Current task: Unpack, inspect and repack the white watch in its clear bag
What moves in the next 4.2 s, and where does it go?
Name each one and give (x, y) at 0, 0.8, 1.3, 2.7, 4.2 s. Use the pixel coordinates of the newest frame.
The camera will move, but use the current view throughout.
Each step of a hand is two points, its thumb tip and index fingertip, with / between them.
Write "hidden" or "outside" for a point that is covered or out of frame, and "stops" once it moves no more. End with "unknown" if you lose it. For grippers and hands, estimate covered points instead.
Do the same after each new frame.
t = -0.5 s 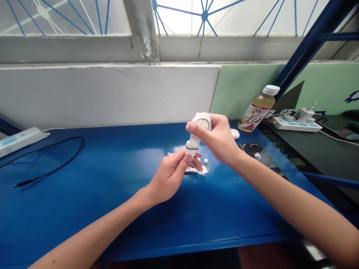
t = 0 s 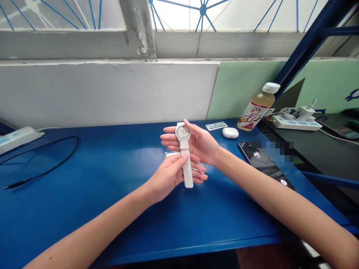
white wristwatch: (184, 140) (186, 136) (187, 144) (186, 148) (194, 155)
left hand: (192, 154)/(200, 162) (188, 148)/(195, 154) (196, 157)/(206, 168) (199, 160)/(202, 164) (186, 161)/(193, 154)
right hand: (183, 122)/(166, 130) (188, 120)/(174, 123) (177, 131)/(169, 130) (174, 127)/(169, 132) (201, 161)/(191, 154)

